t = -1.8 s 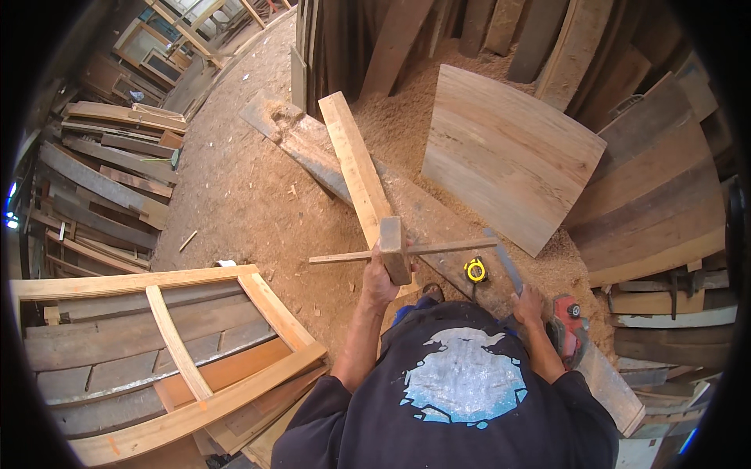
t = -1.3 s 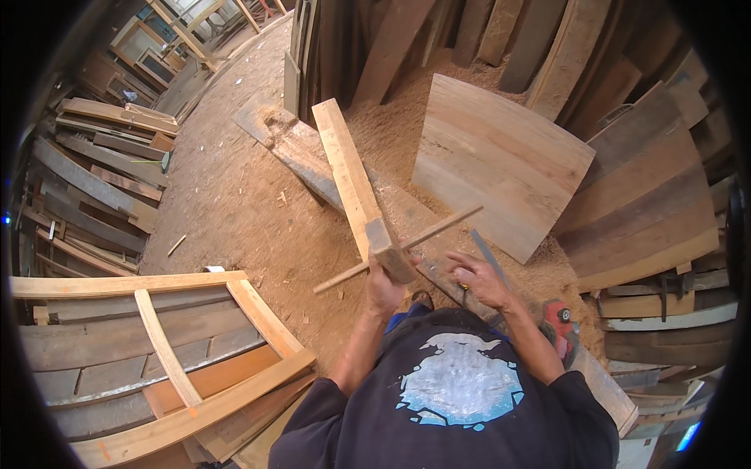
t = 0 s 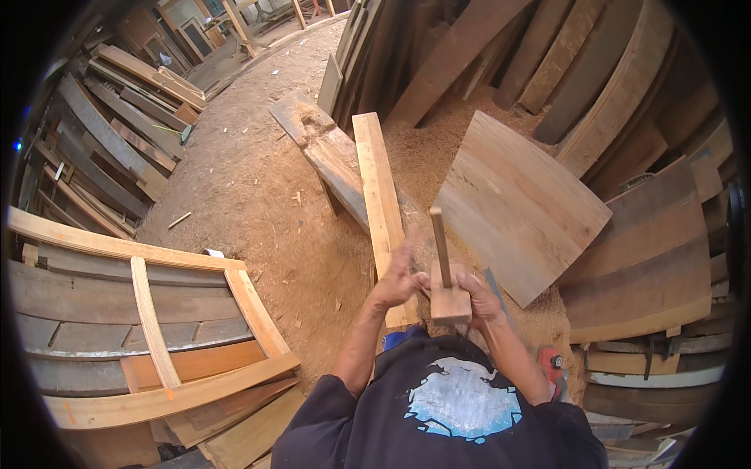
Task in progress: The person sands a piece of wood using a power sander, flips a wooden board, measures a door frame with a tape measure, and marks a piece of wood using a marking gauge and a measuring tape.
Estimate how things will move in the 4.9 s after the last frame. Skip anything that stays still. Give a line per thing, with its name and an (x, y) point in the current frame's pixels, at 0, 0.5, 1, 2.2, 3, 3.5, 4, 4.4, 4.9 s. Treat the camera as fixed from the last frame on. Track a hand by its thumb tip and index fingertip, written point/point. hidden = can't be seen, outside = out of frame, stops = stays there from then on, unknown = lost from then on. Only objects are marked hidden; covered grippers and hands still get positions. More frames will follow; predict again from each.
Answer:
long pale wooden board: (384, 215) (384, 223) (359, 277) (368, 227) (368, 218) (363, 220) (360, 219) (346, 214) (338, 220)
wooden marking gauge: (448, 293) (467, 302) (469, 315) (425, 255) (448, 270) (433, 257) (412, 228) (383, 208) (369, 187)
left hand: (428, 273)/(417, 237) (395, 293)/(396, 287) (364, 350)/(390, 324) (372, 297)/(390, 279) (372, 290)/(393, 272) (376, 288)/(391, 271) (372, 296)/(388, 278) (354, 305)/(372, 293) (338, 318)/(344, 307)
right hand: (463, 272)/(443, 266) (475, 283)/(466, 272) (473, 297)/(464, 282) (423, 284)/(431, 221) (430, 292)/(439, 265) (422, 281)/(430, 263) (398, 247)/(411, 232) (373, 227)/(386, 219) (355, 196)/(368, 191)

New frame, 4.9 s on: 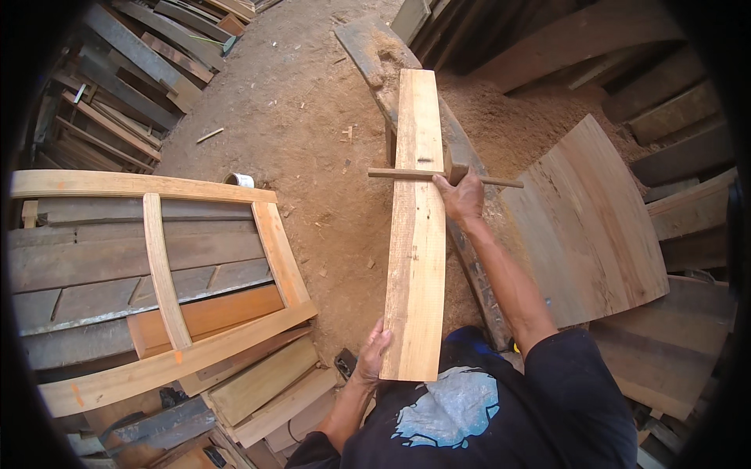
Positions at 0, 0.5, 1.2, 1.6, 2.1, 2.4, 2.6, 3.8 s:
long pale wooden board: (419, 217) (392, 208) (388, 192) (389, 191) (423, 235) (425, 240) (424, 241) (398, 112)
wooden marking gauge: (458, 170) (431, 172) (430, 140) (436, 105) (473, 162) (488, 145) (486, 150) (528, 183)
left hand: (388, 331)/(395, 311) (359, 317)/(368, 310) (367, 219)/(358, 225) (380, 186)/(374, 188) (419, 243)/(422, 235) (422, 250)/(417, 240) (421, 253)/(414, 241) (375, 203)/(364, 185)
right hand: (437, 176)/(454, 173) (415, 175)/(435, 158) (412, 142)/(430, 135) (419, 113)/(439, 103) (458, 168)/(485, 150) (469, 154)/(492, 139) (468, 156)/(490, 148) (529, 174)/(532, 170)

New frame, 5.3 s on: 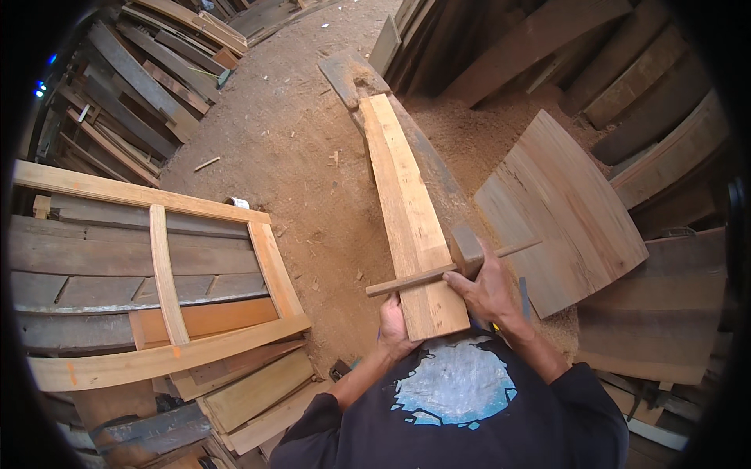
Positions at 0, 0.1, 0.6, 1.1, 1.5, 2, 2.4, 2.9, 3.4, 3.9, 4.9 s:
long pale wooden board: (406, 209) (412, 211) (420, 210) (405, 211) (375, 216) (373, 213) (368, 210) (378, 201) (388, 197) (388, 194) (390, 206)
wooden marking gauge: (466, 252) (483, 276) (463, 207) (437, 187) (401, 162) (398, 141) (393, 132) (400, 124) (401, 78) (402, 76) (518, 260)
left hand: (396, 282)/(427, 272) (401, 280)/(431, 268) (414, 277)/(441, 265) (395, 290)/(425, 281) (358, 293)/(370, 283) (353, 309)/(361, 302) (362, 262)/(353, 260) (373, 256)/(365, 255) (365, 269)/(359, 267) (363, 269)/(359, 268) (388, 241)/(396, 244)
right hand: (452, 276)/(473, 236) (466, 298)/(488, 257) (448, 225)/(462, 210) (419, 204)/(439, 188) (390, 179)/(405, 168) (386, 158)/(406, 146) (386, 147)/(403, 139) (394, 142)/(413, 123) (403, 94)/(415, 85) (403, 92)/(416, 85) (535, 251)/(524, 248)

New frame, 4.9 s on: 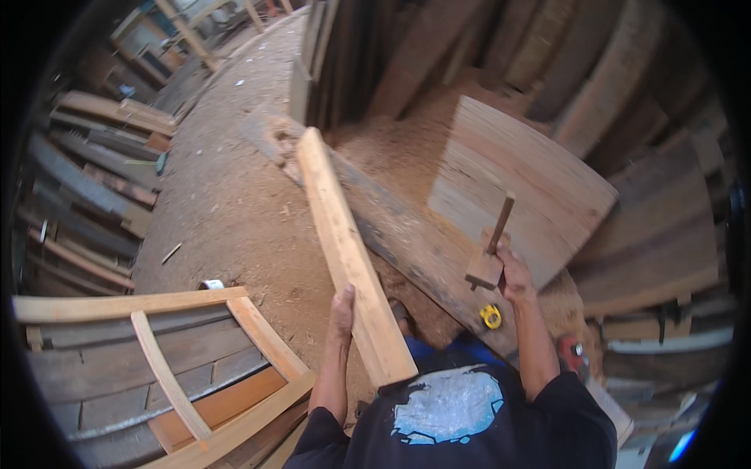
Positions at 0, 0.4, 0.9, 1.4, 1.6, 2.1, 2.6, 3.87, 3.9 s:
long pale wooden board: (346, 252) (390, 272) (400, 281) (400, 274) (413, 281) (399, 250) (395, 246) (387, 243) (386, 243)
wooden marking gauge: (486, 264) (620, 343) (571, 404) (581, 394) (585, 389) stops
yellow tape measure: (490, 317) (490, 317) (490, 317) (490, 317) (490, 317) (489, 315) (487, 314) (527, 338) (528, 338)
left hand: (356, 286)/(365, 284) (396, 279)/(408, 279) (404, 276)/(409, 280) (426, 279)/(430, 279) (446, 280)/(453, 278) (418, 294)/(429, 291) (422, 290)/(422, 290) (411, 269)/(408, 268) (409, 268)/(405, 266)
right hand: (501, 244)/(490, 244) (614, 343)/(608, 345) (575, 400)/(570, 405) (602, 364)/(609, 364) (555, 330)/(548, 326) (476, 304)/(476, 298) (484, 331)/(489, 306) (518, 348)/(537, 331) (519, 348)/(536, 331)

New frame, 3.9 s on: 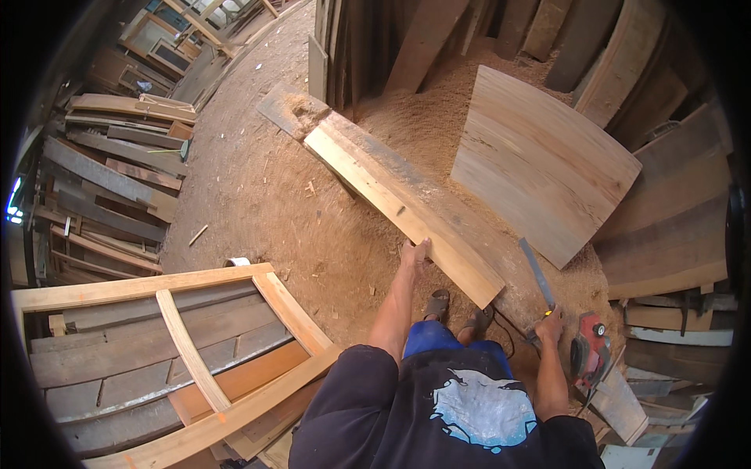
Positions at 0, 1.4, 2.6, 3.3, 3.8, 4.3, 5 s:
long pale wooden board: (402, 211) (396, 215) (417, 228) stops
wooden marking gauge: (610, 366) (610, 366) (610, 366) (610, 366) (610, 366) (610, 366) (596, 375)
metal try square: (540, 278) (540, 278) (545, 296) (595, 373) (622, 414) (623, 403) hidden
yellow tape measure: (549, 314) (548, 318) (544, 332) (591, 417) (604, 434) (618, 420) (624, 417)
left hand: (428, 237)/(425, 236) (432, 250)/(430, 247) (449, 308)/(440, 308) (543, 366)/(543, 363) (583, 347)/(578, 342) (581, 347)/(576, 340) (585, 351)/(579, 351)
right hand: (540, 324)/(558, 307) (539, 328)/(563, 316) (528, 331)/(546, 340) (574, 413)/(591, 404) (603, 423)/(602, 428) (609, 415)/(614, 420) (575, 385)/(573, 386)

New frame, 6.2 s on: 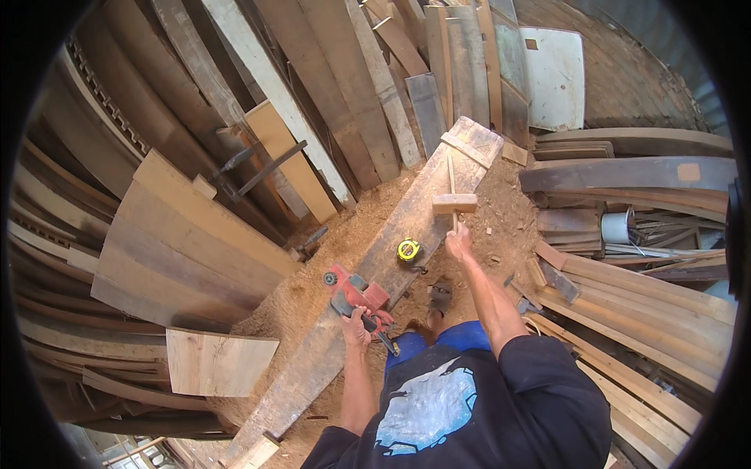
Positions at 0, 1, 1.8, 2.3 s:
wooden marking gauge: (454, 203) (432, 205) (432, 205) hidden
red power planer: (358, 299) (490, 393) hidden hidden
left hand: (361, 307)/(355, 306) (483, 458)/(563, 398) (589, 137)/(586, 137) (571, 118)/(565, 119)
right hand: (448, 230)/(449, 227) (503, 290)/(504, 289) (663, 183)/(673, 187) (691, 168)/(707, 188)

